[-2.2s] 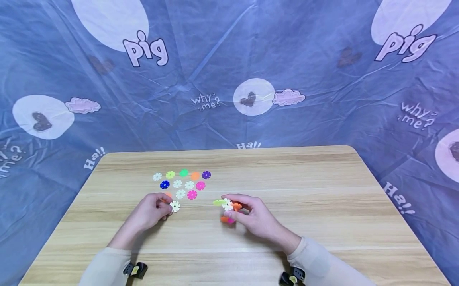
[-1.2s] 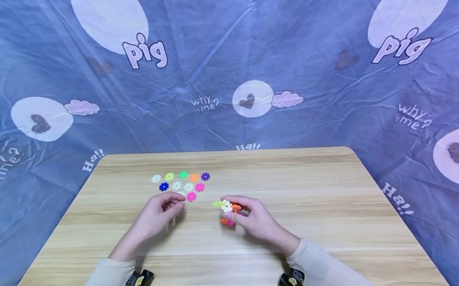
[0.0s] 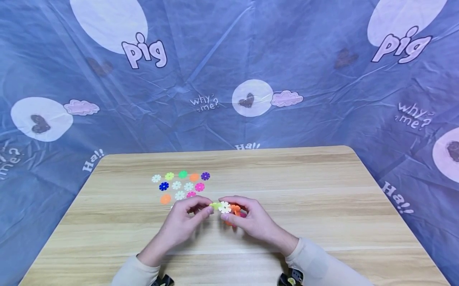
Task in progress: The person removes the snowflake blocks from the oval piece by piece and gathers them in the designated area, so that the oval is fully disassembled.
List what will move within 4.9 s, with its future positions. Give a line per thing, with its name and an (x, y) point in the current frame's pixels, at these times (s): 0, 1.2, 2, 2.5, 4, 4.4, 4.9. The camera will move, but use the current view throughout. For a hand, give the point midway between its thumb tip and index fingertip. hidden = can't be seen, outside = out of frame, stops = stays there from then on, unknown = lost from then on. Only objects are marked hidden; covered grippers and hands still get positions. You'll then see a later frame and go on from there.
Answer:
yellow-green snowflake block: (214, 206) (213, 203) (210, 202) (209, 200) (190, 203) stops
pink and orange snowflake block assembly: (234, 218) (242, 212) stops
left hand: (217, 211) (220, 207) (218, 206) (216, 205) (189, 203) (188, 206) (188, 207)

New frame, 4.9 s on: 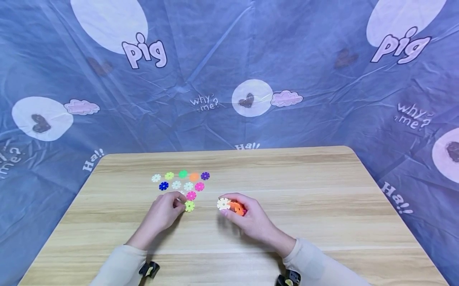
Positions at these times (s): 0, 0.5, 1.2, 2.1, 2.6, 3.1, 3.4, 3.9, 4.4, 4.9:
white snowflake block: (224, 204) (224, 204) (223, 205) (221, 207) (218, 205) (213, 201) (215, 201) (213, 202) stops
orange snowflake block: (232, 205) (233, 204) (232, 205) (229, 207) (227, 204) (222, 200) stops
orange snowflake block: (238, 208) (238, 208) (238, 209) (236, 211) (234, 208) (231, 203) stops
left hand: (188, 207) (191, 206) (212, 207) (219, 212) (217, 210) (212, 206) (213, 206) stops

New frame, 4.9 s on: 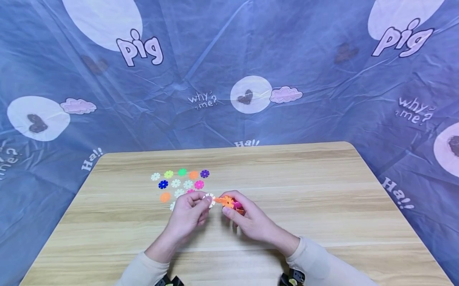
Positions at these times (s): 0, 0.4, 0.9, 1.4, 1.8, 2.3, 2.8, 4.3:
white snowflake block: (209, 200) (202, 190) (201, 189) (202, 192) (200, 194) stops
left hand: (215, 203) (205, 193) (203, 189) (203, 192) (204, 195) (202, 194) (199, 188) (221, 202)

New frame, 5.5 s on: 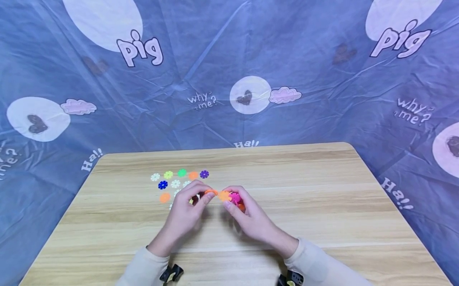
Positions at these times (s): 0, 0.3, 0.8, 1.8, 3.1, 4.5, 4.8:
orange snowflake block: (211, 192) (208, 187) (207, 183) (209, 183) stops
orange snowflake block: (224, 196) (225, 197) (225, 197) (223, 197) (225, 195) (216, 198) (215, 200)
pink snowflake block: (233, 198) (234, 199) (234, 198) (232, 199) (233, 197) (224, 197) (222, 199)
left hand: (218, 196) (210, 189) (209, 182) (211, 182) (212, 186) (215, 201) (219, 200)

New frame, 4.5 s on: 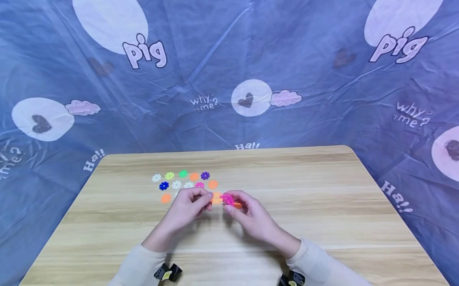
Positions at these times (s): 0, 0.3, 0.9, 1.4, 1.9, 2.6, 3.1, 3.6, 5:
orange snowflake block: (217, 199) (216, 200) (216, 206) (216, 205) (210, 197) (207, 192) (209, 191) (213, 195) hidden
left hand: (216, 201) (219, 201) (221, 204) (220, 202) (214, 199) (210, 191) (213, 191) (216, 194) (223, 200)

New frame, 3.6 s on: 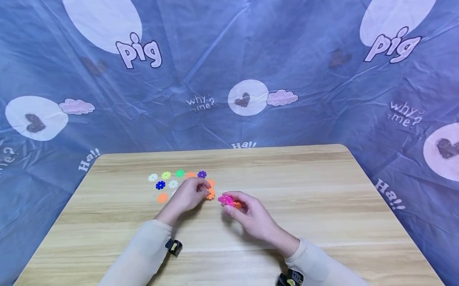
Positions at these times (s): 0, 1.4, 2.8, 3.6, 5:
pink snowflake block: (223, 199) (221, 200) (217, 199) (215, 198) (210, 184)
left hand: (212, 193) (219, 199) (224, 203) (223, 201) (212, 185)

